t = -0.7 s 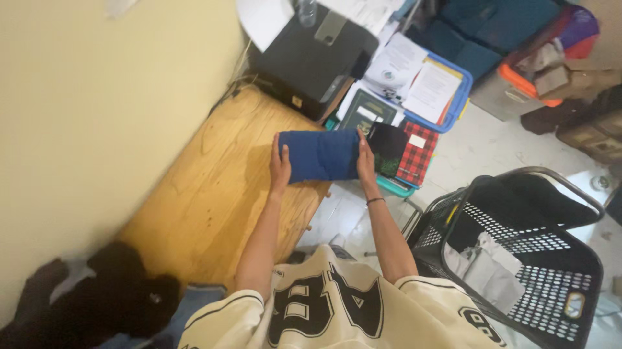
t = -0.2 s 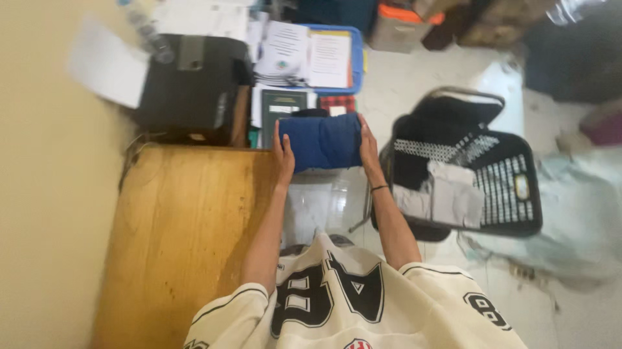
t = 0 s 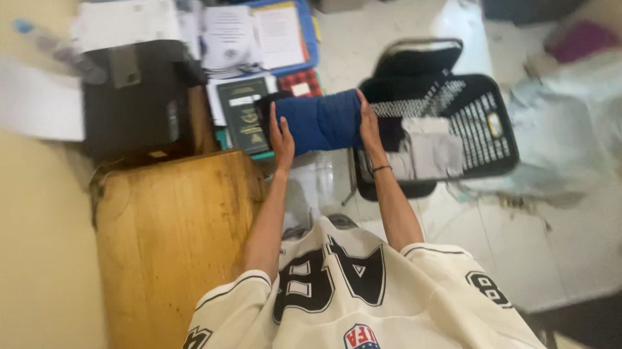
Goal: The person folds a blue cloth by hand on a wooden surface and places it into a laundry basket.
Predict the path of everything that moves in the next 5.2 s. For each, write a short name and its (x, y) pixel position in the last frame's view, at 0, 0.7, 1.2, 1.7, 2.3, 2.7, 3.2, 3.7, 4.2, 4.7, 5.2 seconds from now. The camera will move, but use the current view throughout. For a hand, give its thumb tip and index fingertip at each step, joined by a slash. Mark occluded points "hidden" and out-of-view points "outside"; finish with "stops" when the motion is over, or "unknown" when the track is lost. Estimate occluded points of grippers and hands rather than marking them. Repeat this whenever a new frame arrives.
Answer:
folded blue cloth: (319, 122) (381, 130) (410, 138) (423, 127) (432, 127) (435, 133) (419, 142) (428, 150) (415, 135) (421, 146) (421, 146)
left hand: (283, 118)/(275, 104) (383, 108)/(379, 92) (429, 111)/(426, 95) (442, 102)/(435, 88) (435, 98)/(430, 86) (437, 95)/(433, 83) (431, 96)/(427, 88) (469, 116)/(467, 108) (442, 116)/(437, 105) (434, 114)/(429, 106) (426, 120)/(420, 99)
right hand: (366, 104)/(359, 94) (469, 130)/(461, 118) (515, 134)/(503, 124) (511, 113)/(524, 99) (517, 96)/(519, 88) (512, 97)/(512, 92) (494, 103)/(492, 100) (471, 117)/(473, 108) (475, 114)/(479, 106) (491, 118)/(477, 113) (499, 121)/(475, 102)

